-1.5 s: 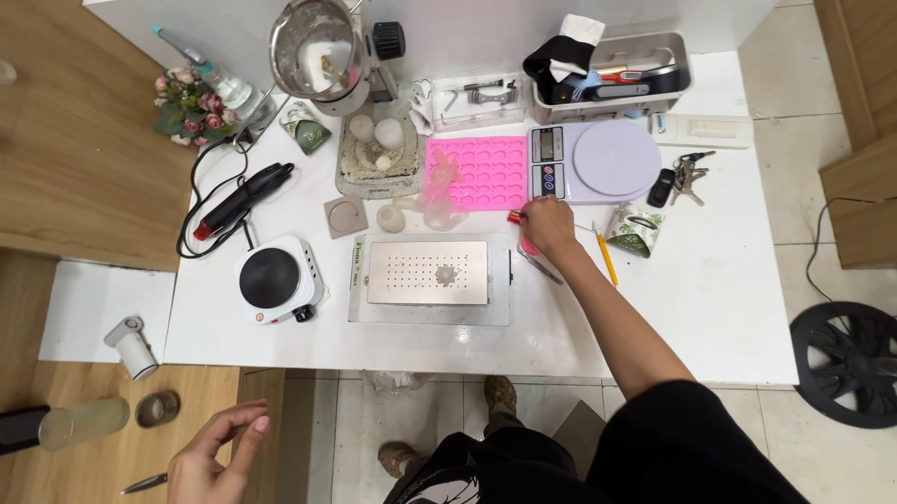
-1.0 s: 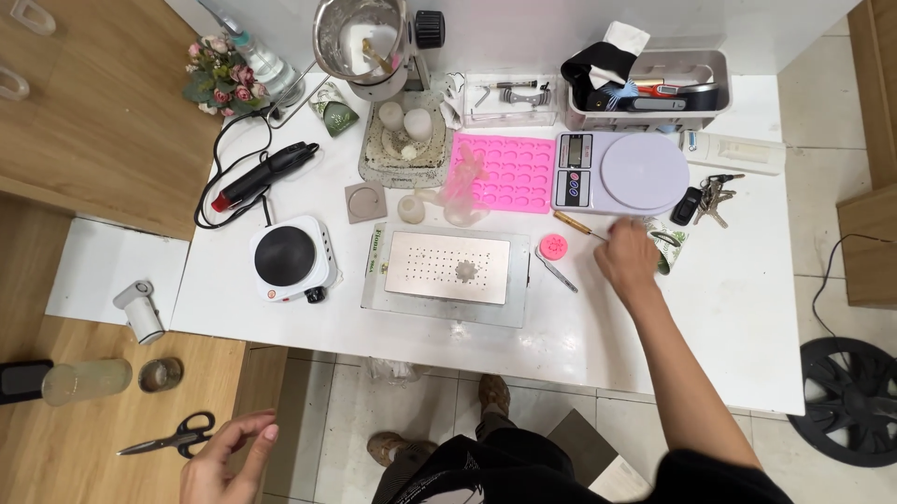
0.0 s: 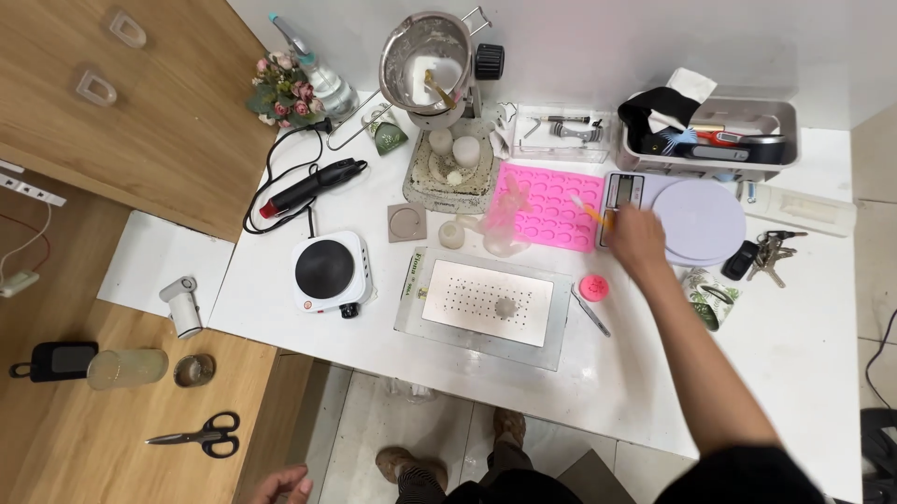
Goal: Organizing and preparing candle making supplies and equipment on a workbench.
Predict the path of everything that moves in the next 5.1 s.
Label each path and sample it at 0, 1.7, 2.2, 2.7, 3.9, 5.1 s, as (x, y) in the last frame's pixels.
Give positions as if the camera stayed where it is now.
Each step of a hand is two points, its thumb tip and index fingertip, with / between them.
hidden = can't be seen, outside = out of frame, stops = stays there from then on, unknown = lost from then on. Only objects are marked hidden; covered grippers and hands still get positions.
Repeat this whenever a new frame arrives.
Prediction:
yellow craft knife: (590, 211) (559, 171) (562, 115) (570, 99) hidden hidden
flat grey square mold: (406, 221) (406, 221) (406, 221) (406, 221) (381, 230) outside
right hand: (606, 226)/(617, 228) (581, 169)/(581, 173) (591, 118)/(589, 119) (606, 105)/(607, 98) (396, 238)/(400, 227) outside

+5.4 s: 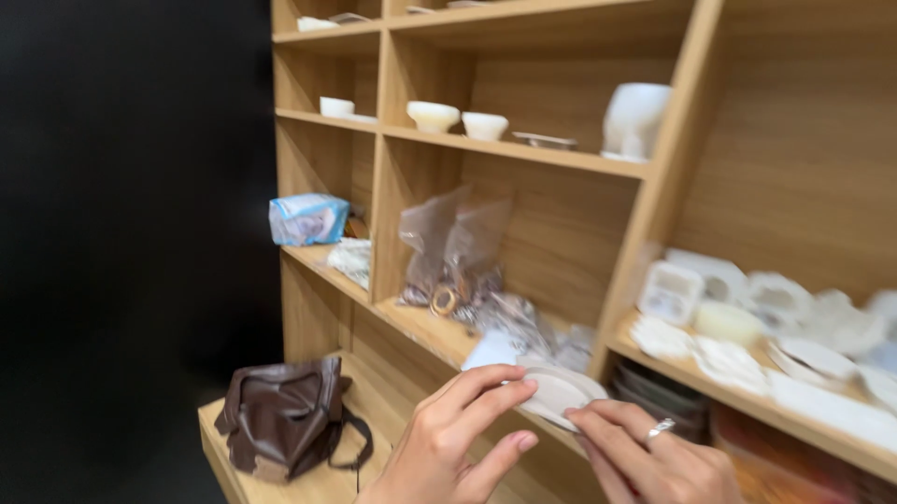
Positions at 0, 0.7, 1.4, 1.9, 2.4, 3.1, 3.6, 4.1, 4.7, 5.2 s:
small red lighter: hidden (516, 124) hidden hidden (390, 309) (297, 405) hidden hidden hidden hidden
flat grey square mold: (561, 392) (428, 117) (439, 122) hidden hidden hidden hidden hidden hidden hidden
brown leather bag: (285, 417) (285, 417) (285, 417) (285, 417) (285, 417) (287, 395) (278, 435) (269, 414) (294, 401) (290, 420)
left hand: (525, 438)/(524, 381) (396, 121)/(402, 116) (494, 93)/(501, 83) unknown
right hand: (590, 435)/(585, 412) (454, 120)/(449, 115) (453, 122)/(454, 114) unknown

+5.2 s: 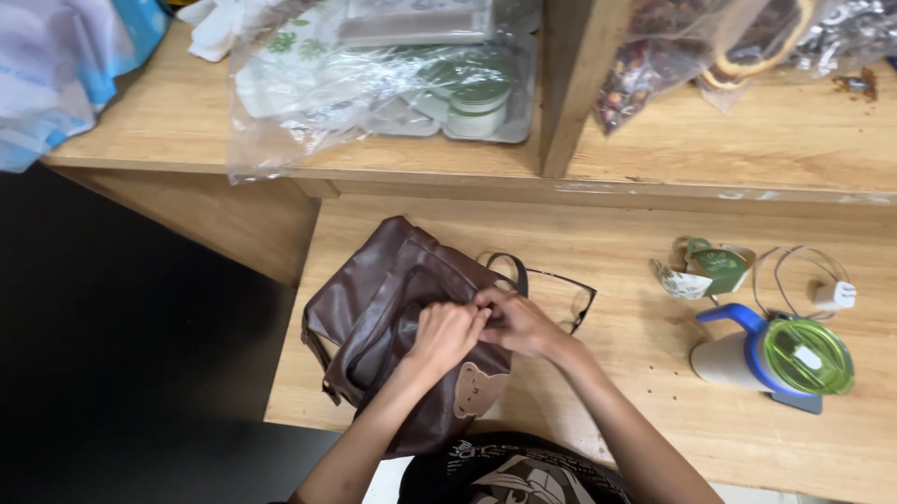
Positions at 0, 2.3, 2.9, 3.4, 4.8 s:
brown leather bag: (409, 333) (433, 320) (434, 345) (445, 331) (434, 325)
white charger with cable: (835, 295) (835, 295) (865, 269) hidden hidden
left hand: (481, 310)/(469, 322) (361, 340)/(342, 322) (371, 353)/(349, 344) (384, 347)/(378, 328) (357, 364)/(355, 322)
right hand: (482, 329)/(481, 307) (860, 305)/outside (843, 256)/(842, 263) unknown

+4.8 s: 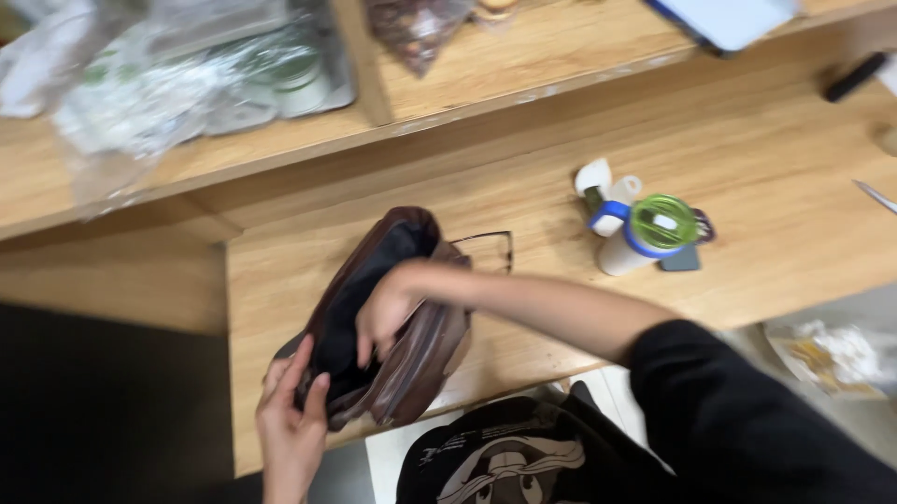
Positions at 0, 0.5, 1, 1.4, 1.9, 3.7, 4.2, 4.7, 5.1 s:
brown leather bag: (385, 319) (422, 303) hidden hidden hidden (492, 321) stops
black-handled scissors: (879, 196) (879, 196) (879, 196) (879, 196) (877, 255) hidden hidden hidden hidden
right hand: (388, 360)/(370, 370) (357, 344)/(351, 338) outside outside outside unknown

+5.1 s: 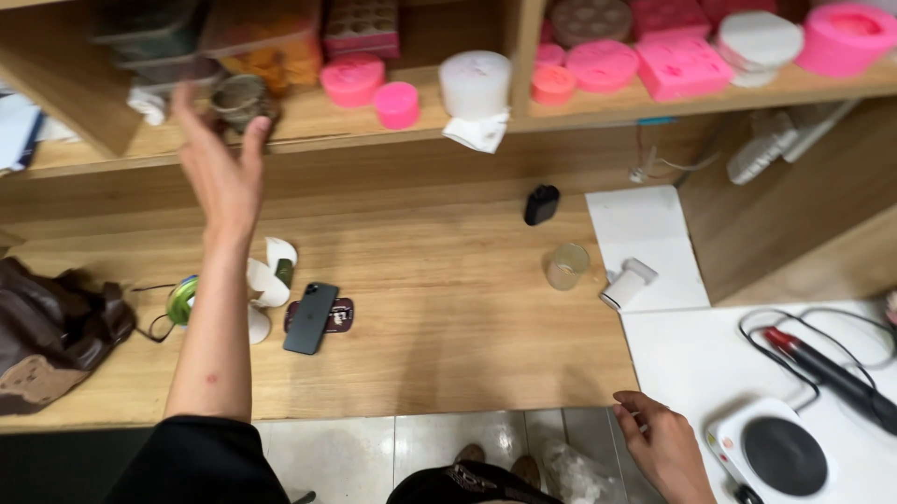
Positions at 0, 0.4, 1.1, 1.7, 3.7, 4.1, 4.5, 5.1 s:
ribbed yellowish glass: (568, 266) (568, 266) (761, 323) outside outside stops
white multi-socket adapter: (757, 151) (757, 151) (757, 151) hidden (744, 166) (655, 154) (615, 224) (658, 248)
left hand: (271, 126)/(218, 99) (570, 285)/(547, 230) (759, 340)/(780, 298) outside (741, 199)/(733, 168) (633, 176)/(633, 145) (605, 248)/(584, 228) (769, 455)/(779, 443)
right hand: (621, 410)/(622, 399) (695, 496)/(697, 482) outside outside outside (783, 497)/(780, 485) (776, 489)/(770, 478) outside

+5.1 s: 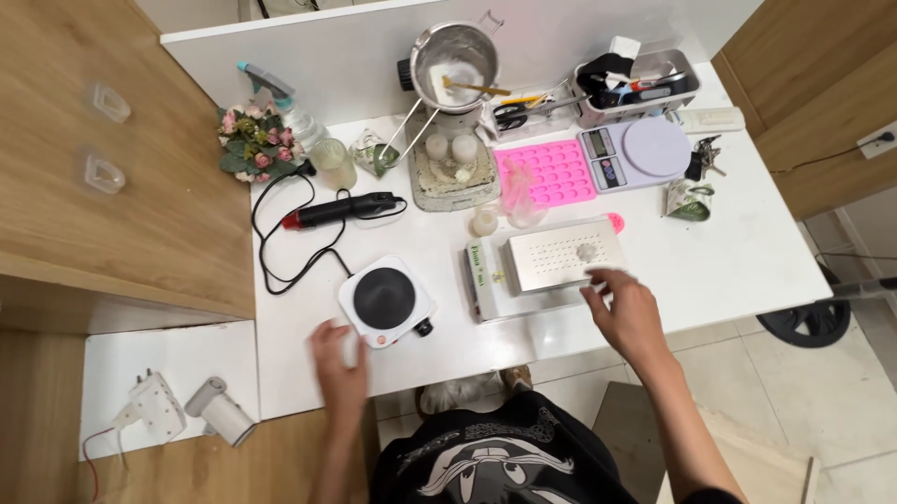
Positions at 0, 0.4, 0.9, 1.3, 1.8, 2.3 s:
clear plastic glove: (520, 193) (520, 193) (520, 193) (520, 193) (507, 197) (541, 105)
left hand: (360, 339)/(349, 330) (501, 303)/(494, 294) (476, 273)/(457, 276) (478, 279)/(462, 287) (456, 344)/(439, 345) (456, 318)/(443, 317)
right hand: (577, 295)/(580, 279) (586, 253)/(590, 235) (631, 222)/(622, 227) (594, 181)/(589, 177) (519, 204)/(516, 199) (555, 97)/(555, 83)

